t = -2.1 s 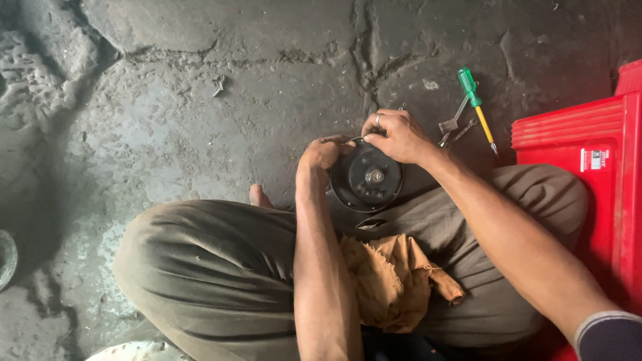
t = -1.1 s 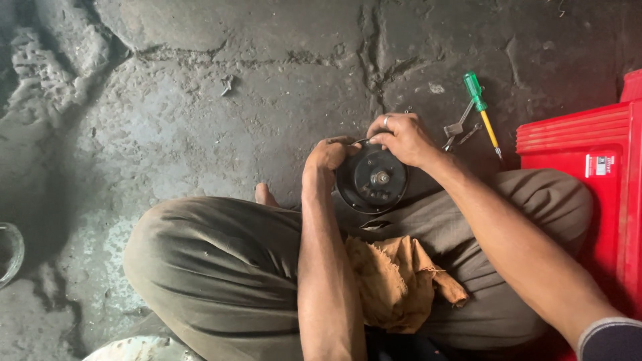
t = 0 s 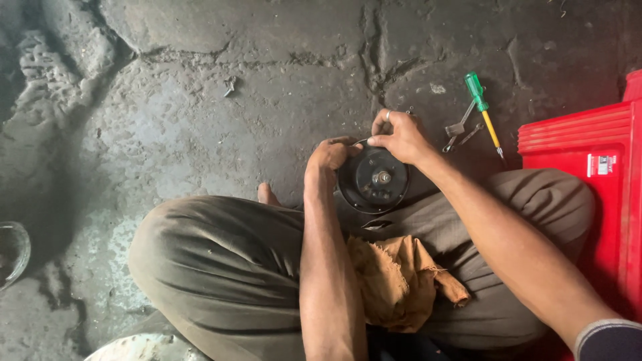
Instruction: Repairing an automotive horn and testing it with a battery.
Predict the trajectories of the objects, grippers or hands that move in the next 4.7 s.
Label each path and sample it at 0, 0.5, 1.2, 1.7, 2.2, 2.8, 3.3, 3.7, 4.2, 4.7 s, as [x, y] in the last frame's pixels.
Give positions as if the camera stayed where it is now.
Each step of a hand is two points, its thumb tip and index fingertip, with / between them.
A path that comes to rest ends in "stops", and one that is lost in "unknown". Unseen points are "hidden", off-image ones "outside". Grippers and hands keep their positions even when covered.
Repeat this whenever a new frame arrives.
right hand: [369, 141]/[376, 133] [372, 141]/[378, 137] [385, 146]/[378, 142] stops

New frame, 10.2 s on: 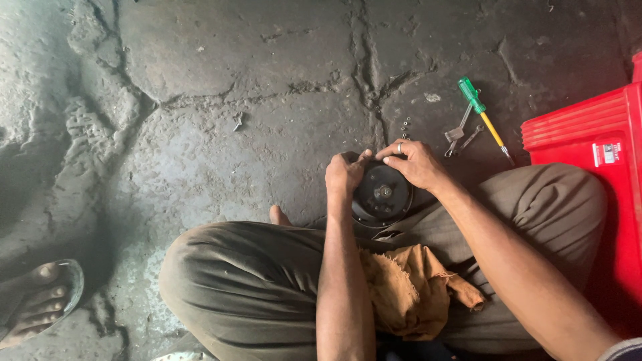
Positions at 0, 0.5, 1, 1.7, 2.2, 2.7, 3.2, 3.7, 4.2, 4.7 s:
round black automotive horn: [380, 192] [380, 191] [380, 191] [380, 190] [380, 189] [379, 171] [387, 175] stops
left hand: [370, 152]/[359, 160] [367, 156]/[361, 160] [361, 162]/[366, 162] [360, 164]/[366, 161] [359, 165]/[366, 161] [367, 150]/[363, 136] [381, 157]/[370, 145] [381, 160]/[371, 148] [374, 163]/[367, 150] [375, 163]/[369, 150]
right hand: [388, 161]/[380, 156] [387, 162]/[378, 158] [387, 160]/[378, 156] [388, 161]/[378, 157] [389, 161]/[378, 154] [386, 144]/[384, 138] [389, 155]/[389, 144] [388, 151]/[391, 144] [385, 152]/[386, 145] [382, 150]/[386, 145]

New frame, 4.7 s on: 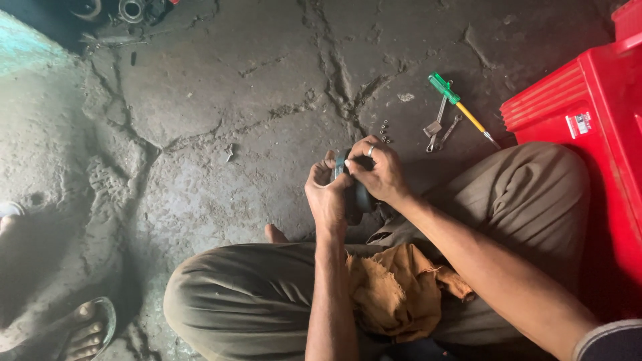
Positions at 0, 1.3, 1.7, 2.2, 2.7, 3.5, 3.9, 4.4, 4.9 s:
left hand: [345, 177]/[339, 165] [349, 178]/[341, 165] [347, 177]/[340, 165] [353, 170]/[341, 161] [352, 164]/[335, 153] [350, 167]/[342, 161] stops
right hand: [349, 164]/[353, 158] [354, 158]/[357, 158] [352, 159]/[355, 157] [356, 158]/[359, 159] [363, 157]/[360, 159] [356, 161]/[358, 159] stops

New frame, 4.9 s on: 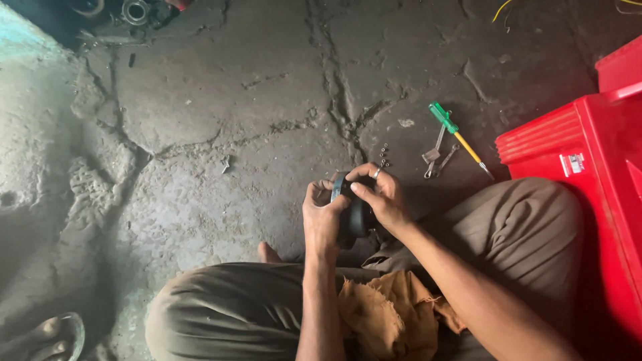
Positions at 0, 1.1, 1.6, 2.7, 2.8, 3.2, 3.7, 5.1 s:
round black automotive horn: [353, 209] [384, 200] [367, 202] [343, 218] stops
small steel spanner: [446, 160] [446, 160] [443, 168] [346, 177] [345, 177] [342, 180] [325, 181] [328, 167]
left hand: [346, 196]/[336, 187] [374, 200]/[366, 181] [363, 200]/[352, 185] [345, 201]/[339, 190] stops
right hand: [353, 187]/[351, 181] [404, 159]/[404, 161] [451, 150]/[461, 148] [354, 167]/[346, 173] [352, 168]/[342, 173] [349, 170]/[339, 176] [327, 174]/[319, 180] [329, 165]/[327, 163]

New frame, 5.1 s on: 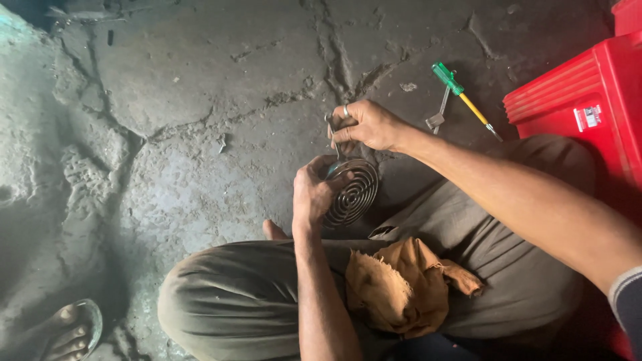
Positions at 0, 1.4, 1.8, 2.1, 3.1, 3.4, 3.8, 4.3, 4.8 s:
right hand: [333, 137]/[330, 135] [335, 135]/[335, 133] [325, 138]/[325, 135] [315, 142]/[320, 134] [327, 126]/[328, 133] [324, 134]/[326, 140] [326, 131]/[329, 140] [353, 107]/[349, 86] [444, 75]/[445, 93]

